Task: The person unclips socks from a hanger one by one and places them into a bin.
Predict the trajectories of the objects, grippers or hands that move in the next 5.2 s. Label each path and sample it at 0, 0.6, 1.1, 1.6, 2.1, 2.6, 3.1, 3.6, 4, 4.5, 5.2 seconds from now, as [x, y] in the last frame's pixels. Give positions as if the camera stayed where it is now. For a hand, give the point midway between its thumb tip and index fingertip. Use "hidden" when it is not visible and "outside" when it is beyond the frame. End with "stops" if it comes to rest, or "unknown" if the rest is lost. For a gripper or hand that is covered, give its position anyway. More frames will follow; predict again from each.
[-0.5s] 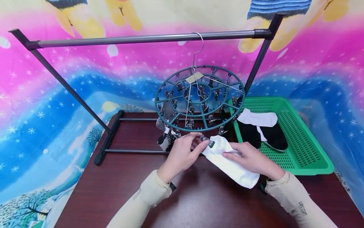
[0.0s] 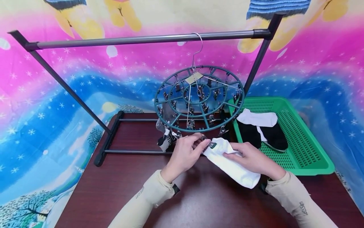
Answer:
white ankle sock: [231, 163] [238, 164] [257, 150] [271, 136] [263, 134] stops
left hand: [209, 140] [208, 139] [202, 143] [154, 133] [149, 154] stops
right hand: [226, 154] [238, 156] [258, 141] [265, 126] [255, 129] [252, 130] [261, 128] [264, 128] [266, 128] [267, 130] [266, 131]

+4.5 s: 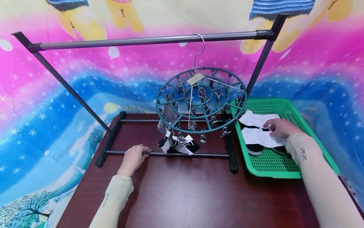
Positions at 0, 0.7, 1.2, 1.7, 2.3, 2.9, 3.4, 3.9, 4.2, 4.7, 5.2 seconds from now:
black and white checkered sock: [185, 146] [185, 146] [185, 146] [185, 146] [185, 146] [185, 146] [186, 161] [197, 163] [203, 158] [213, 158] [220, 158]
right hand: [269, 132] [269, 133] [270, 132] [260, 122] [223, 151] [190, 150] [188, 156] [198, 157] [204, 155] [210, 146] [218, 158]

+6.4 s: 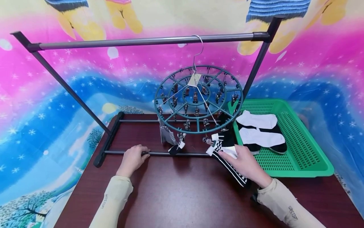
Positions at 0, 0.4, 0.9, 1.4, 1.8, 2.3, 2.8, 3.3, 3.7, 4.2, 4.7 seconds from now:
black and white checkered sock: [227, 157] [225, 158] [226, 158] [226, 158] [227, 158] [227, 158] [229, 158] [237, 155] [254, 140] [257, 120] [260, 112]
left hand: [150, 155] [151, 154] [152, 143] [206, 147] [212, 144] [210, 146] [208, 145] [206, 145] [207, 146] [203, 164] [164, 163]
right hand: [225, 156] [229, 160] [229, 160] [229, 161] [227, 161] [227, 161] [230, 159] [237, 155] [256, 139] [262, 106] [265, 99]

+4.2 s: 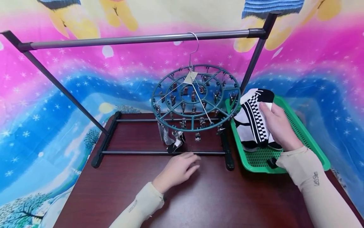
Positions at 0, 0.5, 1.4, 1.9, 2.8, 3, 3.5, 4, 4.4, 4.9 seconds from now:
black and white checkered sock: [254, 118] [256, 109] [245, 121] [246, 127] stops
left hand: [202, 163] [162, 162] [151, 155] stops
right hand: [259, 104] [262, 97] [251, 107] [251, 113] [246, 117] [245, 117] [244, 120] [244, 120] [245, 120] [250, 108]

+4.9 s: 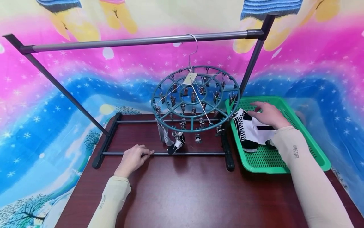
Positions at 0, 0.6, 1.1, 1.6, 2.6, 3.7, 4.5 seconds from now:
black and white checkered sock: [177, 143] [177, 143] [177, 143] [177, 145] [187, 155] [212, 159] [219, 161]
right hand: [250, 108] [224, 146] [193, 147] [180, 145] [180, 144] [207, 157] [213, 157]

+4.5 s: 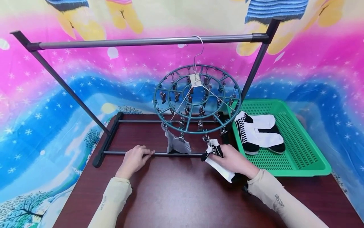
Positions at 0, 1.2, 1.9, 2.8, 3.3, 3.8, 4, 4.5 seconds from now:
black and white checkered sock: [220, 163] [220, 163] [221, 162] [222, 163] [223, 163] [229, 162] [235, 157] [257, 133]
left hand: [153, 156] [204, 146] [212, 139] [211, 141] [210, 139] [206, 140] [207, 139] [207, 142]
right hand: [214, 158] [212, 158] [211, 156] [212, 156] [213, 157] [221, 156] [230, 151] [250, 125]

